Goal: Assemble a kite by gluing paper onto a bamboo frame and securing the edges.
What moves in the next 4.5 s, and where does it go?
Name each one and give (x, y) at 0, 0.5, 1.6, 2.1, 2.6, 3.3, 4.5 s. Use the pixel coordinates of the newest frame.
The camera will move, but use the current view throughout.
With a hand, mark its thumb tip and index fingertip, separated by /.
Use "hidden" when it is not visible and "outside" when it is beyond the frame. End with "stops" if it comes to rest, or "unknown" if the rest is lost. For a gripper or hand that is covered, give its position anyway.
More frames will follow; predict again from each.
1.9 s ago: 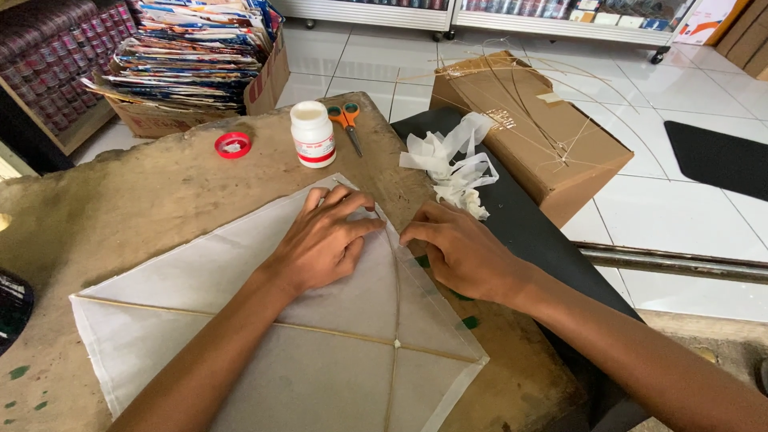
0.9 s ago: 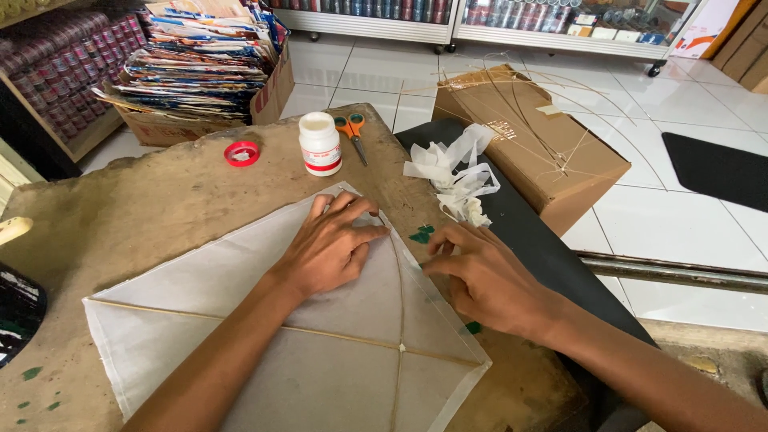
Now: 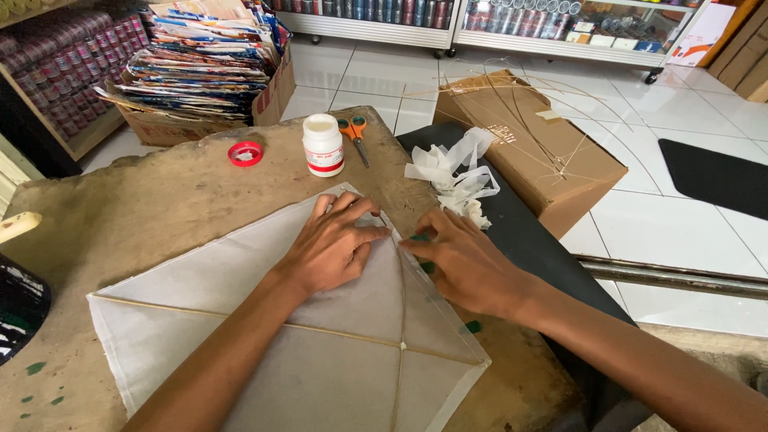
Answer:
white paper kite with bamboo frame: (314, 330) (314, 329) (326, 329) (330, 331) (333, 330) (330, 325) (324, 321)
left hand: (359, 239)/(385, 239) (360, 239)/(385, 240) (369, 239)/(383, 242) (371, 239)/(380, 245) (371, 239)/(377, 246) (376, 238)/(395, 238) (377, 231)/(396, 240)
right hand: (445, 267)/(406, 252) (459, 290)/(424, 288) (322, 154)/(326, 126) (315, 159)/(319, 136) (318, 163)/(322, 140) (376, 165)/(373, 127) (475, 280)/(446, 293)

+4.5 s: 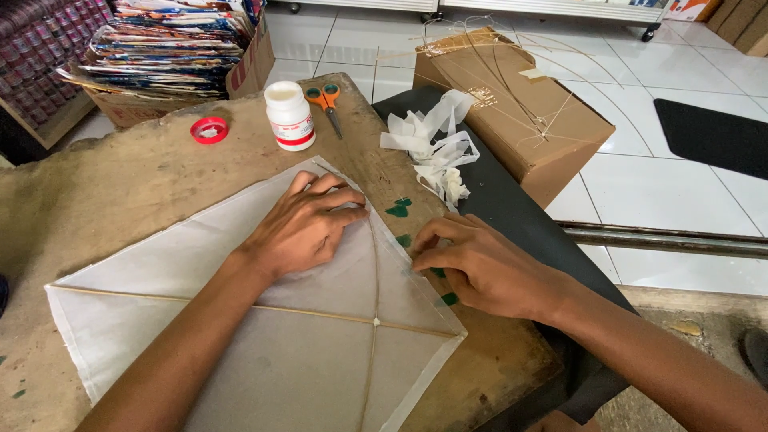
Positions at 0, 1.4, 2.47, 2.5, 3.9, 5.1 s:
white paper kite with bamboo frame: (288, 311) (288, 311) (307, 320) (307, 319) (305, 313) (295, 302)
left hand: (341, 214)/(363, 222) (341, 215)/(367, 222) (352, 229)/(371, 229) (350, 228)/(371, 229) (349, 223)/(360, 231) (371, 215)/(366, 227)
right hand: (445, 261)/(414, 276) (464, 278)/(435, 286) (296, 131)/(292, 96) (296, 131)/(293, 97) (316, 132)/(299, 93) (461, 254)/(428, 267)

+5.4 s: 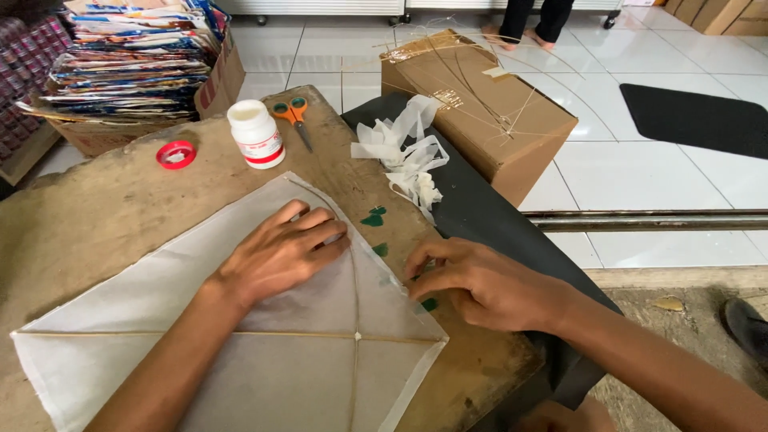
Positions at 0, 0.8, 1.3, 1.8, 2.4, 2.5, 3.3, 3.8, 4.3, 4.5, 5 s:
white paper kite with bamboo frame: (264, 334) (260, 332) (263, 324) stops
left hand: (334, 239)/(338, 248) (332, 241)/(336, 247) (334, 232)/(333, 244) (381, 270)/(389, 270) (406, 304)/(408, 302) (408, 303)/(407, 304) (392, 303)/(395, 301) (387, 304)/(394, 301) (388, 305)/(388, 304) stops
right hand: (446, 279)/(396, 300) (462, 285)/(400, 304) (448, 276)/(404, 292) (457, 277)/(411, 296) (435, 313)/(416, 296) (435, 315)/(418, 297) (449, 299)/(424, 302) (477, 305)/(442, 326) (486, 302)/(443, 327) (482, 306)/(439, 326) (487, 292)/(436, 306)

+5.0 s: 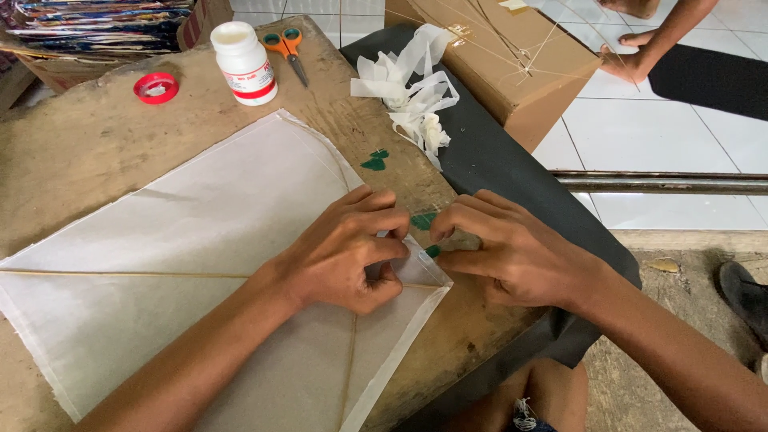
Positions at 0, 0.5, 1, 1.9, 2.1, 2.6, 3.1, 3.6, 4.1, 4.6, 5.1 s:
white paper kite with bamboo frame: (254, 276) (253, 278) (253, 279) (250, 280) (249, 281) (250, 279) (264, 283) (274, 285) (274, 289) (270, 293) (272, 296)
left hand: (390, 269)/(388, 266) (387, 267)/(388, 268) (388, 267)/(388, 266) (389, 270)/(391, 269) (388, 267)/(393, 267) (368, 218)/(395, 216) (307, 174)/(339, 152) (317, 155)/(331, 160) (323, 153)/(325, 163) (318, 155)/(315, 163) (316, 157)/(309, 165)
right hand: (494, 254)/(439, 267) (496, 265)/(439, 282) (483, 253)/(423, 269) (487, 279)/(436, 294) (482, 261)/(439, 284) (440, 254)/(412, 222) (393, 253)/(390, 204) (367, 203)/(371, 180) (383, 192)/(378, 168) (382, 192)/(381, 168) (368, 210)/(370, 182)

